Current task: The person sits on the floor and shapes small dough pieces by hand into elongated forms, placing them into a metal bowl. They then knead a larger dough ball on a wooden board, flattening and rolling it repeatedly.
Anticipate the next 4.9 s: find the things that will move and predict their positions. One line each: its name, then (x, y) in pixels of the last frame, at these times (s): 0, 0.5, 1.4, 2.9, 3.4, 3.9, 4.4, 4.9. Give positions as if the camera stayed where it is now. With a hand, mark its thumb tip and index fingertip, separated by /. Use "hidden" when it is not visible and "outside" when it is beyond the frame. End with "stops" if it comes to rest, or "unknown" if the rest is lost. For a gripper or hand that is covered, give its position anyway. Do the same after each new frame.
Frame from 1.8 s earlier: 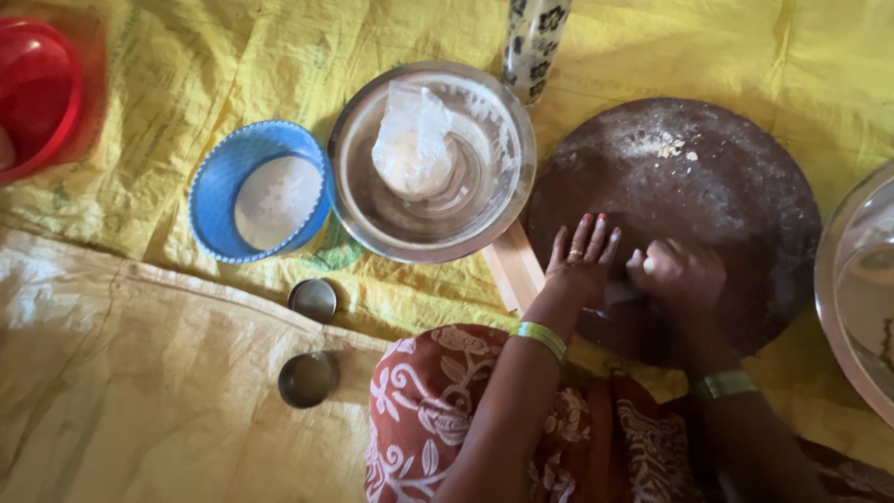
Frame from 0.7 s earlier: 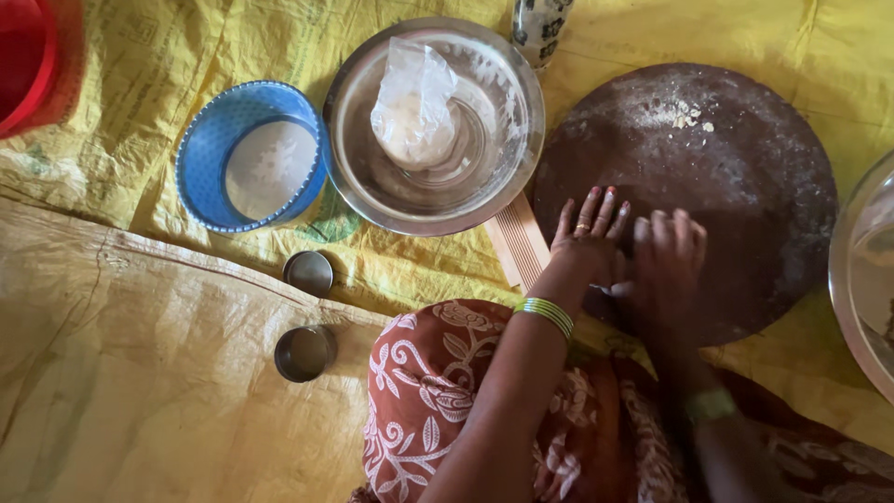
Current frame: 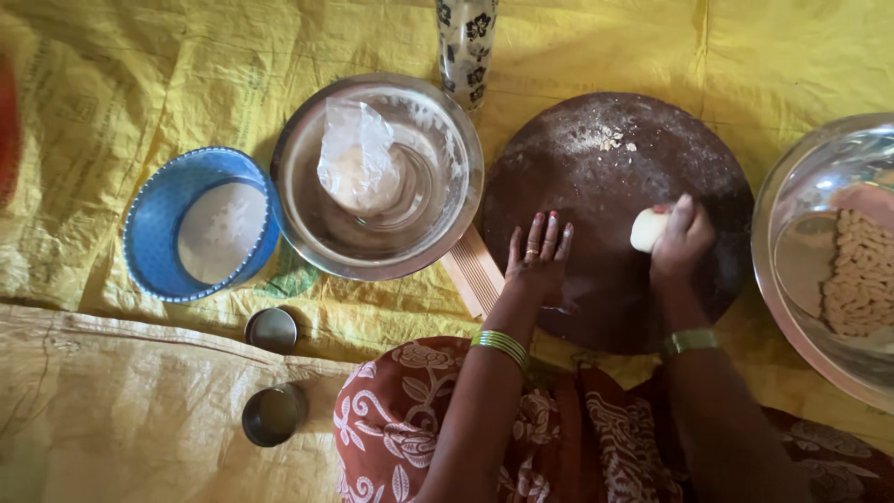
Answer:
small pale dough ball: (650, 231) (638, 264) hidden (611, 248) (626, 238) (638, 230) (628, 248) (615, 205)
right hand: (682, 198)/(666, 206) (664, 259)/(668, 261) (597, 193)/(614, 184) (607, 276)/(614, 225) (564, 200)/(581, 209) (655, 217)/(653, 218) (617, 260)/(631, 245) (607, 151)/(656, 128)

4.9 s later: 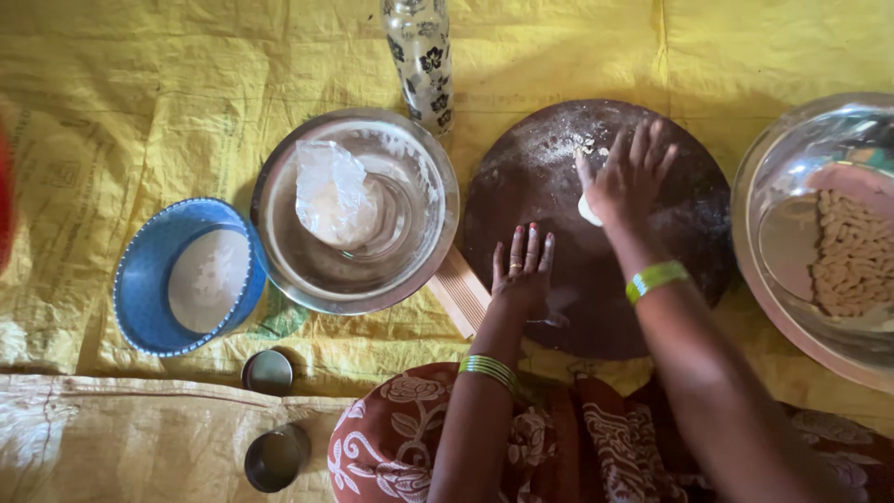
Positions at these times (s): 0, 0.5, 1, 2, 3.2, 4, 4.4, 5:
small pale dough ball: (594, 210) (601, 271) (581, 231) (599, 267) hidden (604, 226) (590, 220) (608, 294)
left hand: (567, 330)/(546, 234) (563, 312)/(552, 232) (566, 328)/(547, 233) (570, 306)/(553, 224) (564, 323)/(551, 231) (564, 327)/(546, 231) (564, 324)/(546, 229) (558, 304)/(553, 229)
right hand: (579, 158)/(625, 130) (591, 303)/(593, 285) (556, 175)/(594, 135) (560, 281)/(581, 242) (575, 238)/(608, 203) (555, 172)/(592, 141) (573, 157)/(619, 139) (567, 336)/(593, 289)

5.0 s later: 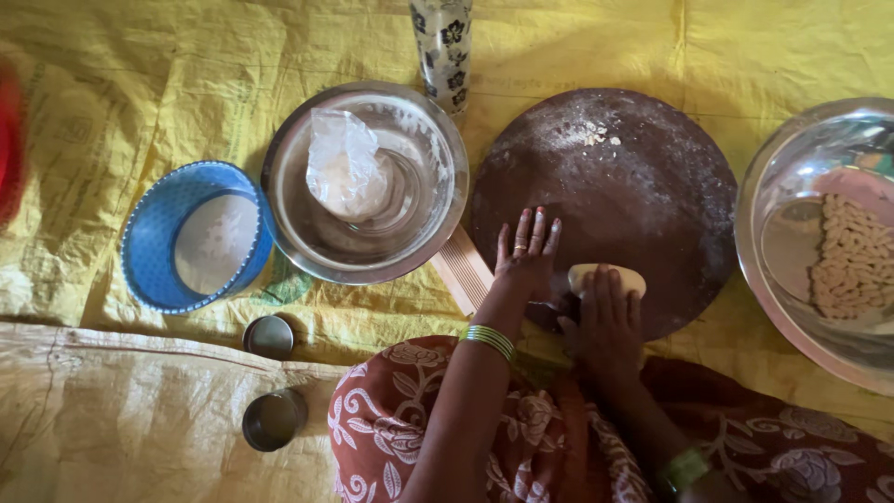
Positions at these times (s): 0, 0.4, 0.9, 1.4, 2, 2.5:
small pale dough ball: (606, 279) (632, 242) (605, 192) (635, 238) (612, 253) (625, 202)
left hand: (557, 290)/(558, 216) (566, 305)/(555, 218) (564, 304)/(554, 216) (567, 296)/(559, 214) (578, 285)/(563, 217) (572, 308)/(560, 218)
right hand: (563, 318)/(592, 274) (563, 213)/(597, 181) (619, 98)/(661, 84) (575, 207)/(598, 178) (577, 276)/(576, 250) (708, 134)/(709, 137)

